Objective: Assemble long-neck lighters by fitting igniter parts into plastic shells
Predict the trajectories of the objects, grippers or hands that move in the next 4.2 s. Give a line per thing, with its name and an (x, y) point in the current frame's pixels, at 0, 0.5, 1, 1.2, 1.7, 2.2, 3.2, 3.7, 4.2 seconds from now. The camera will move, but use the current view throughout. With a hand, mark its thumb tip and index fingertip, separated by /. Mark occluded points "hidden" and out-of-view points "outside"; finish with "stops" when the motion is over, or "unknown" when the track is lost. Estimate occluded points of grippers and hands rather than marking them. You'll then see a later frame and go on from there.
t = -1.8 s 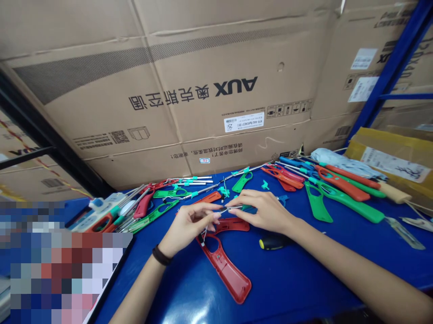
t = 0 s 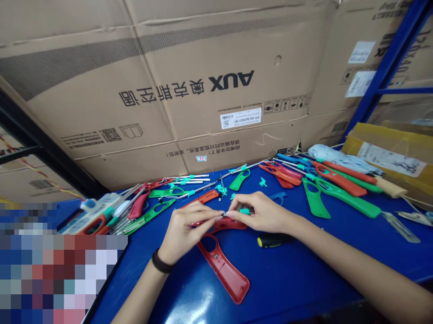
metal lighter neck with teal collar and wired igniter: (244, 212) (242, 212) (243, 207) (246, 205) (246, 211) (245, 207) (257, 207) (255, 232) (252, 239)
red plastic lighter shell half: (227, 224) (227, 224) (227, 224) (227, 224) (227, 224) (227, 224) (211, 260) (222, 280) (207, 287)
red plastic lighter shell half: (224, 266) (224, 266) (224, 266) (224, 266) (224, 266) (182, 261) (170, 242) stops
left hand: (219, 218)/(226, 215) (220, 215)/(223, 213) (211, 201)/(223, 202) (189, 188)/(215, 203) (198, 270)/(207, 253) (174, 276)/(175, 270) (187, 235)/(214, 232) (208, 291)/(210, 260) (199, 292)/(195, 255)
right hand: (229, 215)/(230, 218) (229, 216)/(228, 217) (229, 211)/(229, 212) (231, 208)/(232, 207) (229, 217)/(231, 215) (229, 212)/(232, 211) (242, 212)/(243, 212) (243, 246)/(239, 243) (242, 254)/(240, 253)

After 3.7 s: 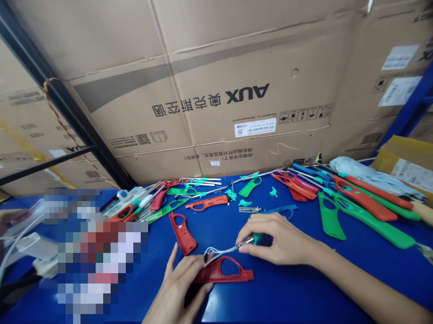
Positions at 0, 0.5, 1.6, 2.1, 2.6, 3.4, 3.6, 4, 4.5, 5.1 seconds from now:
metal lighter neck with teal collar and wired igniter: (256, 238) (254, 246) (248, 239) (248, 238) (248, 242) (254, 262) (256, 268) (254, 273) (257, 272) (260, 276)
red plastic lighter shell half: (218, 273) (204, 276) (203, 284) (204, 280) (203, 276) (199, 278) (195, 282) stops
left hand: (209, 285)/(213, 257) (201, 283)/(201, 251) (204, 288)/(208, 266) (203, 288)/(206, 262) (202, 286)/(202, 260) (203, 284)/(200, 259) (204, 286)/(201, 262) (202, 283)/(202, 259) (199, 276)/(205, 265) (197, 276)/(206, 263)
right hand: (243, 249)/(240, 246) (242, 257)/(241, 257) (236, 243)/(234, 241) (238, 242)/(235, 240) (238, 244)/(234, 241) (238, 257)/(239, 258) (239, 261)/(240, 265) (240, 266)/(244, 272) (243, 270)/(235, 268) (245, 273)/(238, 272)

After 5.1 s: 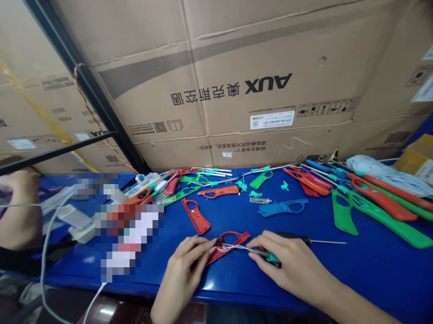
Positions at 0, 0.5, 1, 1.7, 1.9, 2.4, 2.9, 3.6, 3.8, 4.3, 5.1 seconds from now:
metal lighter neck with teal collar and wired igniter: (270, 257) (269, 259) (268, 255) (256, 244) (257, 245) (252, 242) (251, 242) (253, 246) (253, 245) (254, 244) (251, 253)
left hand: (211, 252)/(219, 242) (212, 251)/(219, 242) (209, 252)/(221, 240) (214, 252)/(221, 242) (214, 252)/(221, 242) (212, 252)/(222, 241) (223, 269)/(223, 253) (221, 263)/(231, 252) (220, 260)/(230, 254) (217, 261)/(227, 257) (199, 259)/(219, 251)
right hand: (256, 253)/(249, 252) (255, 255)/(248, 255) (254, 250)/(250, 249) (242, 233)/(243, 238) (241, 233)/(241, 237) (232, 246)/(235, 246) (234, 246)/(233, 247) (237, 250)/(233, 254) (240, 248)/(235, 250) (249, 247)/(240, 250) (240, 255)/(230, 251)

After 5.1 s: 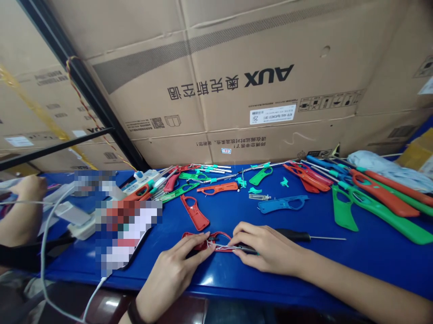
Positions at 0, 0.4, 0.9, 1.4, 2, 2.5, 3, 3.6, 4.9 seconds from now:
metal lighter neck with teal collar and wired igniter: (249, 249) (251, 248) (248, 251) (248, 251) (244, 246) (244, 245) (242, 244) (243, 241) (241, 235)
red plastic lighter shell half: (210, 243) (211, 244) (209, 245) (201, 243) (199, 250) (196, 255) stops
left hand: (197, 255)/(218, 247) (205, 255)/(220, 247) (203, 257)/(221, 248) (192, 255)/(211, 248) (207, 255)/(209, 252) (218, 251)/(223, 249) (219, 251)/(223, 251) (218, 250)/(224, 247) (219, 251)/(225, 244)
right hand: (238, 251)/(228, 247) (239, 246)/(231, 244) (238, 249)/(232, 251) (243, 258)/(239, 247) (240, 252)/(239, 250) (238, 250)/(236, 248) (235, 248)/(237, 248) (238, 247)/(234, 244) (234, 240)/(232, 236)

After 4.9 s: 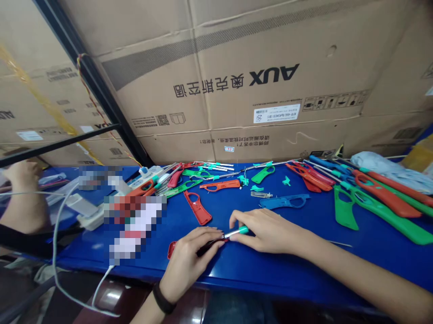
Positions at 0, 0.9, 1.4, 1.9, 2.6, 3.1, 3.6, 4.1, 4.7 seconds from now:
metal lighter neck with teal collar and wired igniter: (242, 230) (242, 231) (241, 233) (241, 236) (240, 240) (242, 243) (245, 241) (246, 238) (244, 241)
red plastic lighter shell half: (199, 248) (200, 247) (200, 246) (200, 248) (200, 248) (202, 244) (202, 243) (204, 240) (204, 238)
right hand: (235, 235)/(234, 231) (233, 235)/(235, 238) (232, 236)/(234, 239) (237, 239)/(231, 239) (238, 241)/(237, 248) (241, 245)/(236, 251) (242, 254)/(233, 243) (236, 240)/(231, 239) (242, 244)/(234, 247)

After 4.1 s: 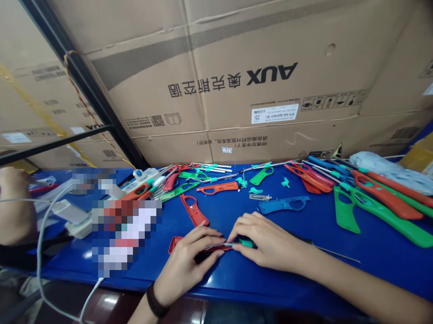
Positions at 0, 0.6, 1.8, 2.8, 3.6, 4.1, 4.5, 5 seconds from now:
small teal plastic trigger: (256, 191) (256, 191) (256, 191) (256, 191) (256, 191) (256, 191) (255, 190) (247, 185)
left hand: (220, 253)/(227, 244) (222, 251)/(226, 243) (215, 256)/(219, 259) (207, 258)/(217, 258) (182, 224)/(189, 220) (168, 218)/(178, 216) (169, 219)/(181, 221) (171, 222)/(181, 221)
right hand: (235, 247)/(230, 246) (241, 251)/(233, 254) (239, 258)/(232, 256) (238, 254)/(232, 255) (221, 197)/(223, 199) (249, 168)/(247, 170) (261, 189)/(252, 188) (254, 189)/(246, 191)

